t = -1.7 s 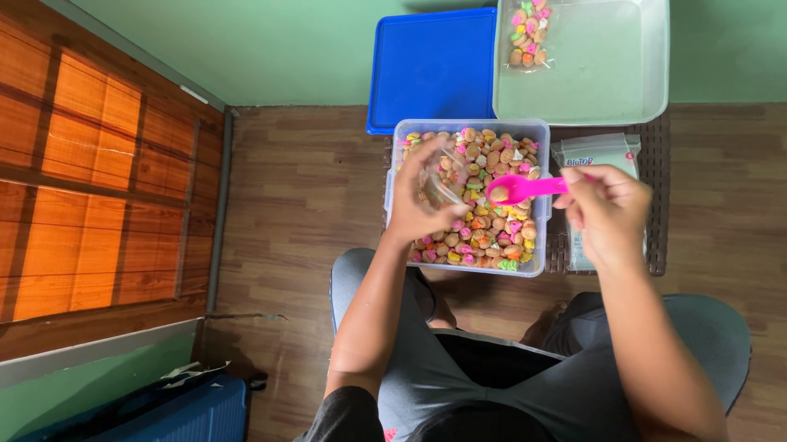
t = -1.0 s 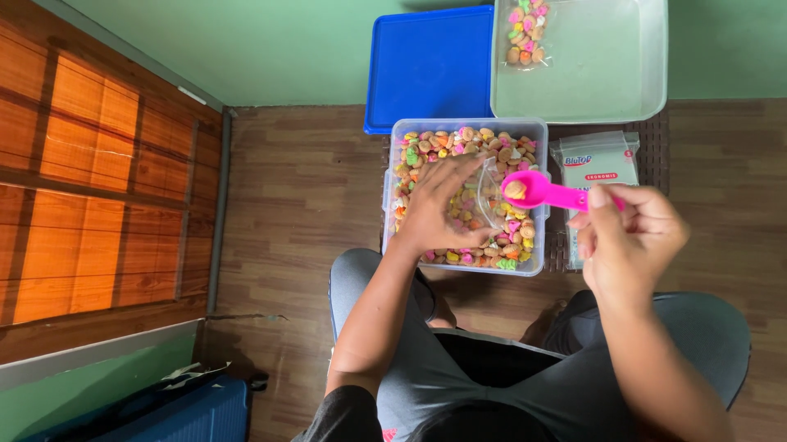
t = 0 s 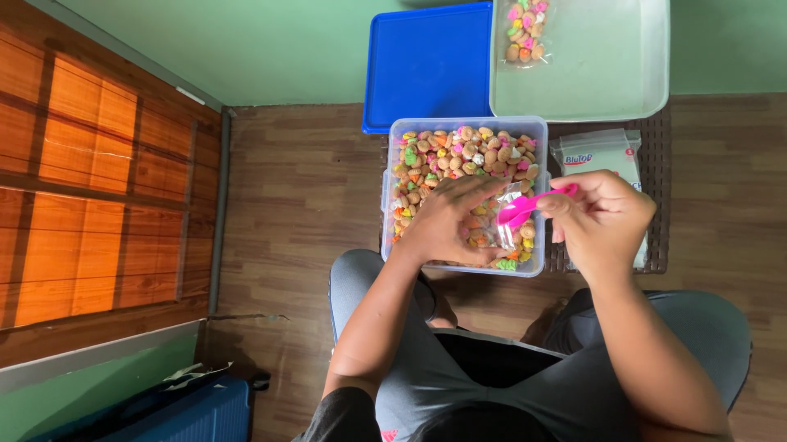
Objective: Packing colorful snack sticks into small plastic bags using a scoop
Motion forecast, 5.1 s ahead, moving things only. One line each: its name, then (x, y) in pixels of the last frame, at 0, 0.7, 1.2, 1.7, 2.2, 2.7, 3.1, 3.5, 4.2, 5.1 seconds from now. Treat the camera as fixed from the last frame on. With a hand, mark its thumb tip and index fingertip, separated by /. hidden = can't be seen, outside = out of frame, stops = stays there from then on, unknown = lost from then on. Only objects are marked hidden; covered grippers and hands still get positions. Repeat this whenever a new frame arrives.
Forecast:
pink plastic scoop: (532, 204) (543, 178) (497, 214) stops
small clear plastic bag of snacks: (492, 221) (427, 188) (431, 187) (511, 181) (501, 184) (503, 187) (508, 178) (497, 185) (494, 176) (519, 164)
left hand: (492, 255)/(503, 182) (387, 172)/(450, 136) (388, 169)/(443, 135) (468, 161)/(525, 149) (471, 180)/(519, 189) (475, 186)/(497, 175) (480, 186)/(484, 168) (491, 188)/(487, 173) (474, 175)/(479, 172) (475, 185)/(478, 153)
right hand: (543, 197)/(557, 188) (577, 177)/(578, 170) (529, 197)/(535, 185) (538, 201)/(539, 199) (536, 198)/(532, 202) (542, 194)/(537, 201) (542, 191)/(540, 196) (533, 193)/(536, 200) (527, 193)/(527, 198) (523, 191)/(518, 187)

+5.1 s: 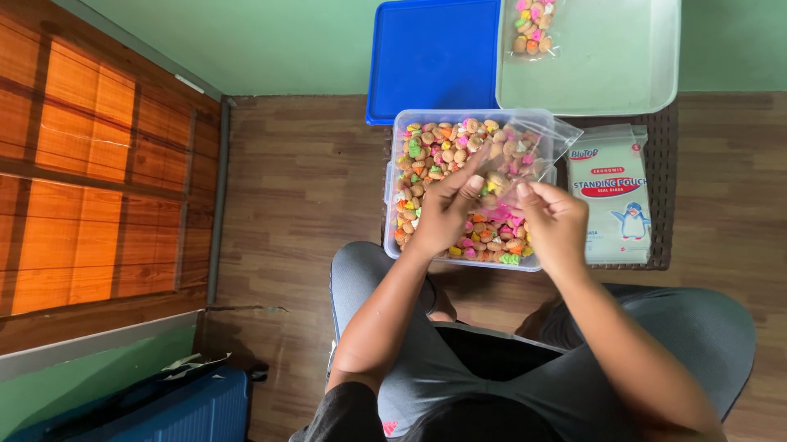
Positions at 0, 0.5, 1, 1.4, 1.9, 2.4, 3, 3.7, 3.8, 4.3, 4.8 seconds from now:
small clear plastic bag of snacks: (523, 160) (519, 162) (534, 183) (546, 169) (517, 187) (515, 168) (505, 173) (497, 198) (503, 204) stops
left hand: (478, 181)/(482, 148) (473, 184)/(486, 162) (497, 201)/(494, 182) (505, 200)/(506, 161) (458, 197)/(458, 171) (450, 171)/(451, 149) (523, 233)/(454, 161) (516, 223)/(502, 170) (517, 238)/(507, 185) (499, 240)/(504, 187) (499, 236)/(506, 179)
right hand: (527, 187)/(521, 183) (512, 197)/(508, 189) (499, 214)/(511, 202) (526, 191)/(530, 179) (551, 200)/(589, 215) (537, 186)/(542, 154) (523, 194)/(520, 170) (482, 238)/(491, 202) (482, 236)/(488, 209) (482, 230)/(488, 217) (480, 229)/(492, 216)

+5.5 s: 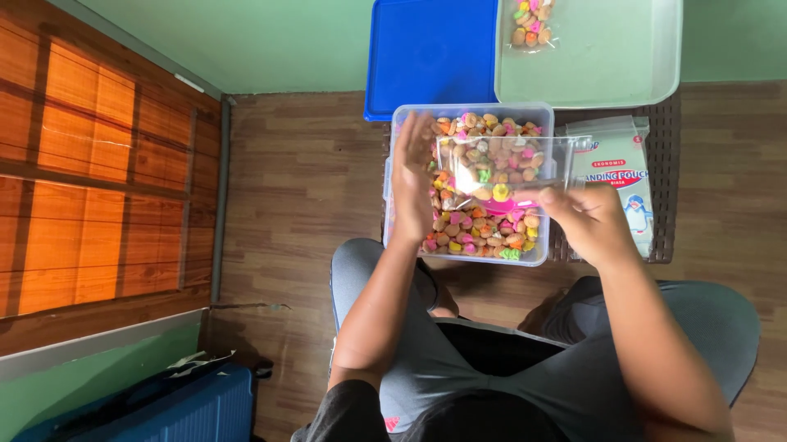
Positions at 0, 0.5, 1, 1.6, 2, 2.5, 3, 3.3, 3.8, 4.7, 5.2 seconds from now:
small clear plastic bag of snacks: (504, 168) (494, 193) (500, 193) (503, 184) (506, 187) (504, 188) (500, 177) (497, 177) (499, 164) (447, 164) (445, 167)
left hand: (410, 176)/(416, 113) (426, 151)/(464, 146) (430, 147)/(472, 149) (440, 148)/(480, 149) (440, 147)/(482, 148) (442, 152)/(481, 150) (459, 167)/(466, 148) (458, 167)/(456, 161) (478, 222)/(428, 115) (466, 192)/(452, 135) (458, 196)/(455, 139)
right hand: (545, 193)/(528, 214) (506, 230)/(486, 223) (516, 237)/(498, 216) (524, 221)/(508, 186) (524, 232)/(511, 181) (523, 239)/(502, 192) (542, 207)/(522, 200) (546, 200)/(529, 211) (556, 183)/(531, 194) (548, 186)/(559, 171) (539, 191)/(541, 189)

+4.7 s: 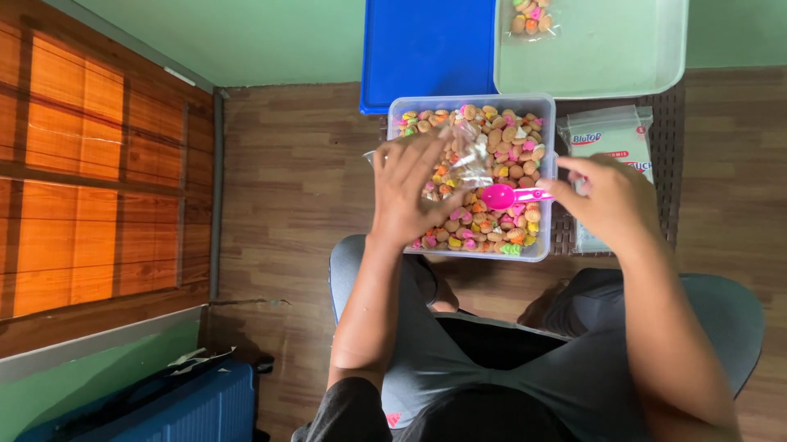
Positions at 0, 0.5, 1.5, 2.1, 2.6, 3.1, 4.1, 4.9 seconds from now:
pink plastic scoop: (515, 195) (516, 196) (553, 179) (557, 181) (557, 195) (552, 186) (573, 154) (559, 158)
small clear plastic bag of snacks: (445, 160) (443, 162) (468, 182) (478, 185) (507, 209) (498, 201) (430, 171) (428, 174)
left hand: (466, 188)/(450, 130) (458, 191)/(453, 133) (477, 221)/(478, 150) (481, 223)/(488, 153) (505, 244)/(524, 174) (503, 241)/(514, 160) (383, 148)/(446, 117) (397, 170)/(444, 118)
right hand: (548, 180)/(560, 165) (540, 185)/(542, 183) (605, 167)/(601, 162) (609, 167)/(609, 163) (589, 170)/(600, 184) (603, 170)/(621, 188) (633, 143)/(646, 163) (612, 150)/(627, 166)

